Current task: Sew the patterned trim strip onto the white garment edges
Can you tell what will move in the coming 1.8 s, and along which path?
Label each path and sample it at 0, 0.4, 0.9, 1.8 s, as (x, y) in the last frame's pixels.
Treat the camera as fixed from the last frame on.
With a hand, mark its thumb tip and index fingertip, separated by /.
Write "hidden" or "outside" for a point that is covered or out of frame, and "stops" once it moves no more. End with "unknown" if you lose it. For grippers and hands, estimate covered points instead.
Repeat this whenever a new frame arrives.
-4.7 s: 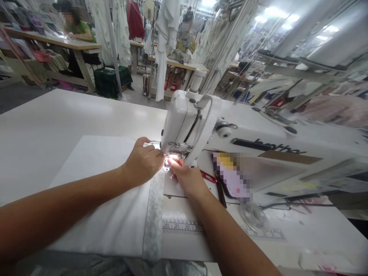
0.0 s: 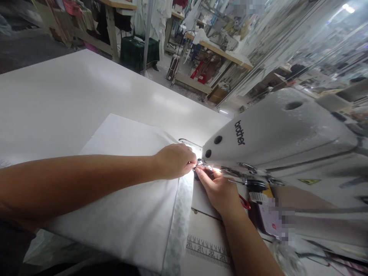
white garment with patterned trim: (127, 195) (126, 194) (125, 196) (113, 198)
left hand: (191, 163)/(187, 169) (191, 165)/(191, 168) (185, 154)/(189, 157) (183, 170)/(184, 157)
right hand: (199, 169)/(198, 171) (198, 168)/(197, 172) (224, 177)/(223, 177) (171, 227)/(171, 200)

